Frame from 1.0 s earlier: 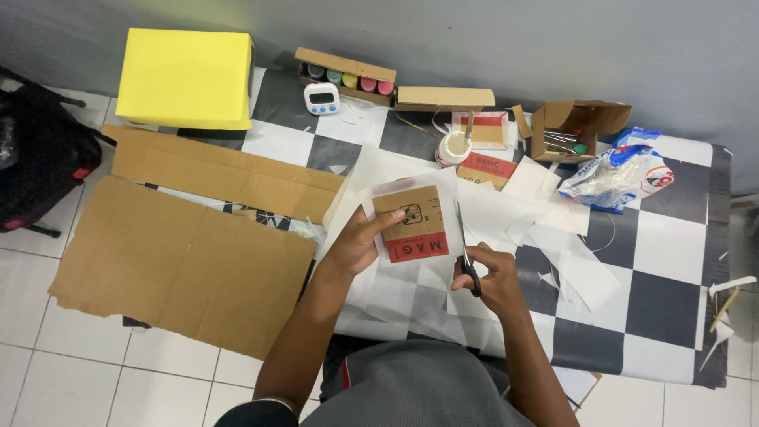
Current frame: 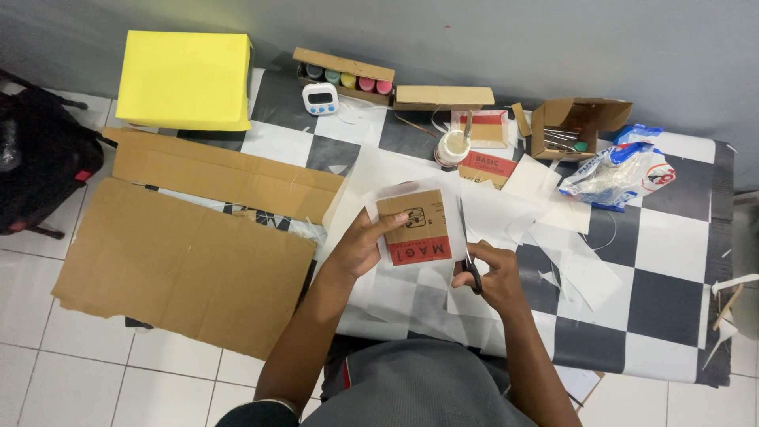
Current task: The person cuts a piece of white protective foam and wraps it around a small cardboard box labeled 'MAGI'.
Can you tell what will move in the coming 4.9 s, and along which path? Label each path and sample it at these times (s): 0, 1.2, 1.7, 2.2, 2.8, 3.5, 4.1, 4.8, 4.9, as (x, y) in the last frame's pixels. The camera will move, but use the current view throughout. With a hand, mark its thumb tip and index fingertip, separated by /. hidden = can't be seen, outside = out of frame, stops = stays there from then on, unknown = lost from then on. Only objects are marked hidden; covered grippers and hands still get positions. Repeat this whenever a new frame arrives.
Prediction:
black-handled scissors: (468, 253) (469, 249) (469, 247) (474, 246) (472, 242) (476, 238) (486, 224) (500, 225) (498, 226)
MAGI cardboard piece with white foam backing: (414, 227) (416, 230) (418, 230) (422, 235) (422, 235) (419, 236) (428, 245) (437, 235) (437, 236)
left hand: (407, 215)/(411, 187) (409, 217)/(415, 190) (409, 218)/(416, 191) (415, 222)/(424, 197) (415, 222)/(425, 198) (412, 222)/(422, 197) (426, 234)/(435, 215) (427, 242)/(435, 213) (427, 241)/(435, 213)
right hand: (449, 284)/(452, 249) (448, 276)/(451, 245) (451, 276)/(455, 246) (452, 273)/(456, 242) (452, 271)/(457, 240) (453, 269)/(459, 239) (441, 245)/(455, 232) (453, 237)/(471, 227) (453, 240)/(469, 227)

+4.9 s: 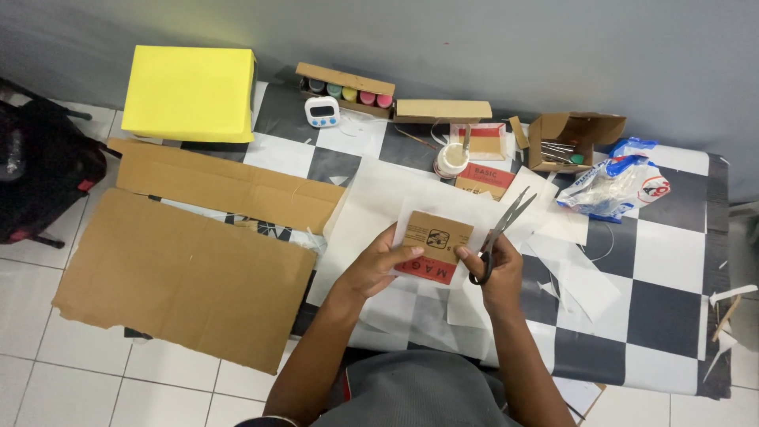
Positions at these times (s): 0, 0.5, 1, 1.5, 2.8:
black-handled scissors: (493, 236) (514, 245) (501, 269) (496, 278) (493, 276)
MAGI cardboard piece with white foam backing: (433, 246) (425, 240) (418, 247) (414, 248) (411, 247)
left hand: (423, 251)/(432, 223) (409, 246)/(421, 216) (402, 253)/(419, 216) (399, 255)/(419, 218) (400, 244)/(417, 222)
right hand: (449, 250)/(464, 237) (502, 276)/(495, 244) (505, 315)/(483, 279) (493, 320)/(477, 284) (490, 310)/(477, 285)

